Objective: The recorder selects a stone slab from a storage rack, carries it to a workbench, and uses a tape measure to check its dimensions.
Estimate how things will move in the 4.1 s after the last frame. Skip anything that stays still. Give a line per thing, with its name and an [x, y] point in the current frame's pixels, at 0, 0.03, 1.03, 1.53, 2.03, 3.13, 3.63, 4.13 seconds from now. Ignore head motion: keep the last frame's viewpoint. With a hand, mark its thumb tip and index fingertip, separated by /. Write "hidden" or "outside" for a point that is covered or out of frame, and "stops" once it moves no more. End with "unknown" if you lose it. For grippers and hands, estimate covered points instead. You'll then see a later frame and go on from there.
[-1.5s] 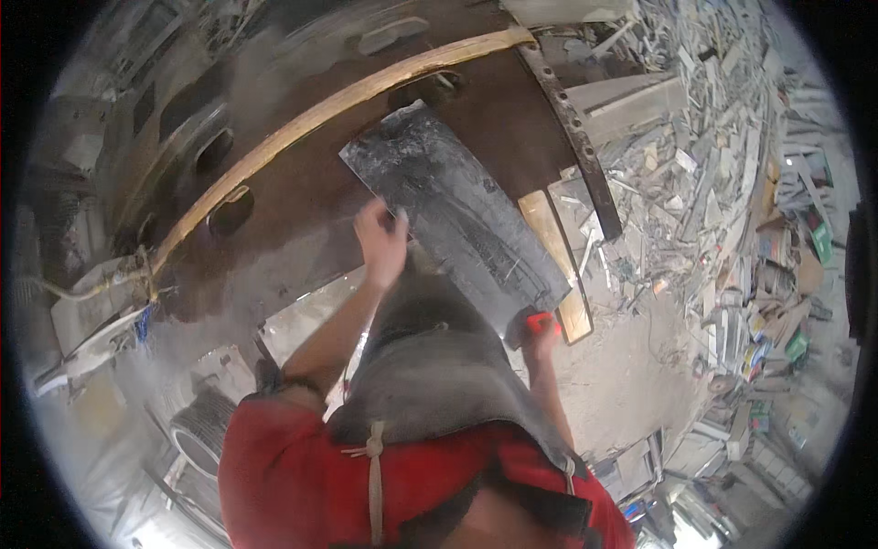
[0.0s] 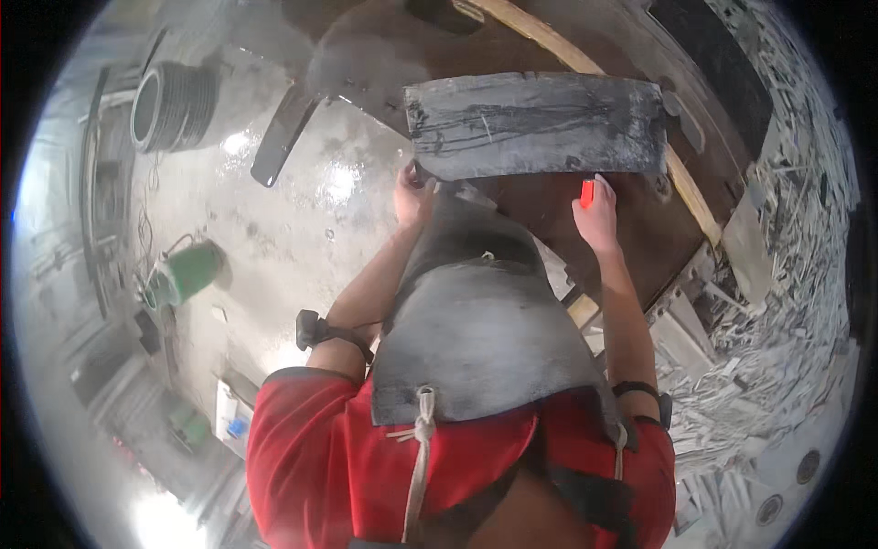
dark gray stone slab: [535, 126] [531, 124] [541, 129] [565, 134] [566, 137] [574, 184] [589, 154] [598, 149]
orange-red tape measure: [590, 194] [586, 191] [572, 181] [589, 149] [511, 255] [561, 331] [654, 256] [626, 253]
left hand: [432, 180]/[409, 161] [431, 181]/[411, 164] [474, 106]/[468, 82] [506, 209]/[493, 173] [591, 53]/[601, 26] [549, 86]/[538, 48] [497, 95]/[468, 65] [495, 90]/[478, 63]
right hand: [576, 195]/[589, 177] [575, 195]/[587, 177] [554, 176]/[564, 172] [579, 152]/[600, 143] [498, 250]/[522, 242] [561, 328]/[563, 322] [646, 252]/[651, 250] [621, 250]/[635, 249]

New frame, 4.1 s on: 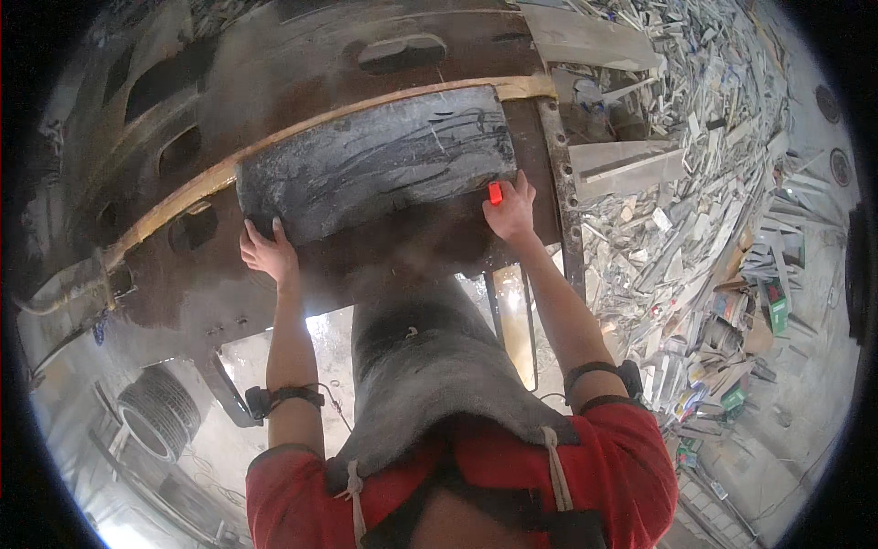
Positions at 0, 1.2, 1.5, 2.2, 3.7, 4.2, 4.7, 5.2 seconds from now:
dark gray stone slab: [377, 162] [392, 162] [401, 169] [407, 168] [381, 170] [392, 162] [399, 169] [400, 169]
orange-red tape measure: [495, 195] [537, 224] [535, 225] [536, 225] [537, 192] [542, 219] stops
left hand: [276, 220]/[246, 220] [453, 108]/[437, 81] [453, 102]/[434, 83] [461, 109]/[443, 90] [340, 246]/[297, 229] [441, 210]/[404, 183] stops
right hand: [489, 199]/[500, 182] [528, 220]/[530, 214] [527, 223]/[530, 216] [529, 223]/[532, 216] [530, 188]/[532, 182] [535, 217]/[536, 212] stops

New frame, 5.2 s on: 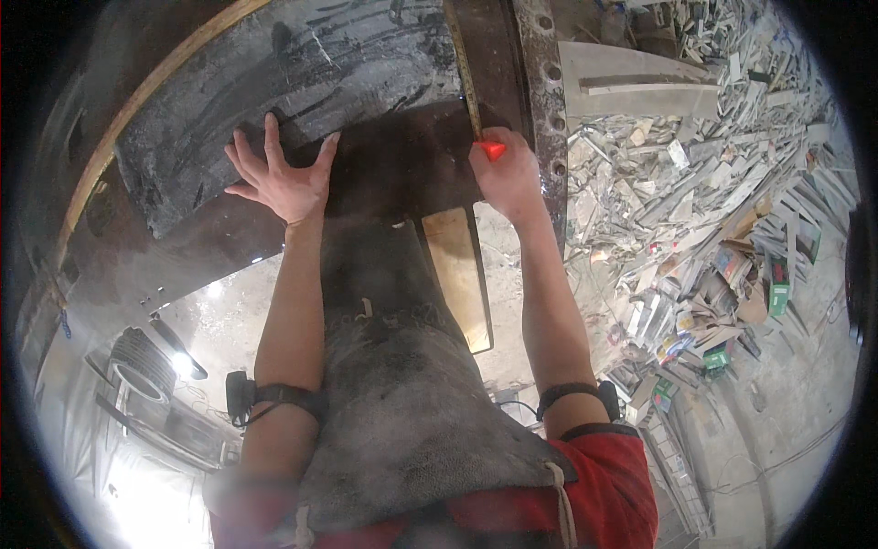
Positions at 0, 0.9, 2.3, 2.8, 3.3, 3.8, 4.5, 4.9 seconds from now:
orange-red tape measure: [491, 151] [212, 279] [215, 277] [214, 278] [204, 281] [408, 200] [482, 168] [481, 168]
left hand: [334, 138]/[273, 114] [185, 250]/[197, 250] [190, 256]/[201, 256] [190, 257]/[201, 257] [179, 259]/[186, 254] [348, 179]/[333, 157] [382, 128]/[368, 95] [381, 129]/[368, 96]
right hand: [478, 148]/[486, 135] [221, 271]/[206, 234] [199, 228]/[180, 208] [199, 228]/[181, 207] [187, 247]/[180, 222] [394, 180]/[398, 167] [477, 142]/[474, 151] [477, 143]/[475, 151]

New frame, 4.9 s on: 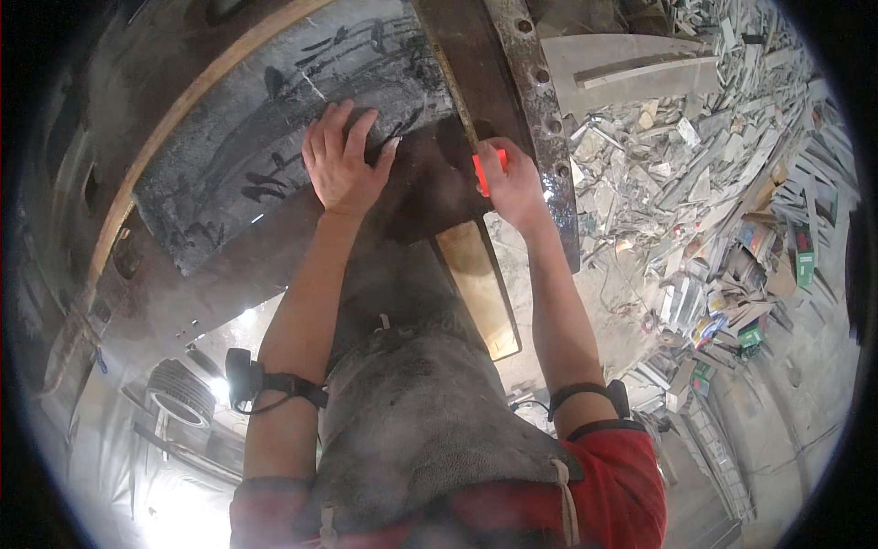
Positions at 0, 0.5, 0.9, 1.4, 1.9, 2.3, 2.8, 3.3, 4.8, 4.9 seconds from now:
orange-red tape measure: [488, 170] [489, 169] [491, 168] [406, 210] [234, 285] stops
left hand: [390, 140]/[374, 110] [390, 139]/[375, 110] [393, 138]/[377, 112] [373, 178]/[360, 161] [207, 269]/[216, 268] [209, 271]/[218, 268] [207, 269]/[218, 270] [207, 269]/[222, 272] stops
right hand: [482, 146]/[482, 154] [482, 146]/[481, 153] [483, 145]/[482, 153] [400, 186]/[394, 176] [248, 247]/[228, 218] [257, 239]/[233, 213] [255, 235]/[230, 211] [256, 233]/[228, 209] [220, 246]/[202, 228] unknown

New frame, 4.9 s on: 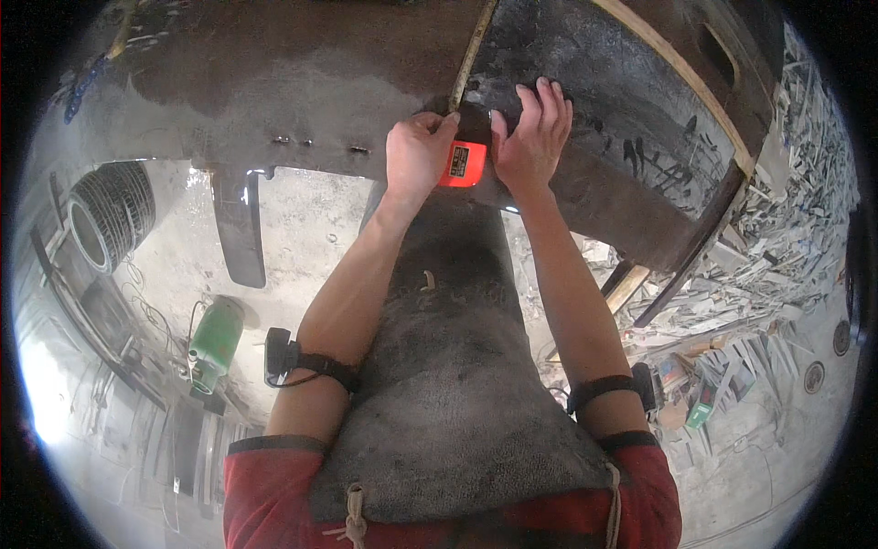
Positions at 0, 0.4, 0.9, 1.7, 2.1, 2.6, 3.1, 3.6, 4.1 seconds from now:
orange-red tape measure: [462, 163] [462, 164] [461, 162] [666, 243] [665, 243] [662, 245] [664, 244] [672, 245] [681, 249]
left hand: [455, 118]/[445, 133] [455, 117]/[446, 132] [452, 113]/[448, 124] [659, 205]/[672, 194] [655, 194]/[672, 187] [654, 195]/[669, 187] [654, 194]/[667, 185] [656, 195]/[668, 185] [658, 205]/[664, 191]

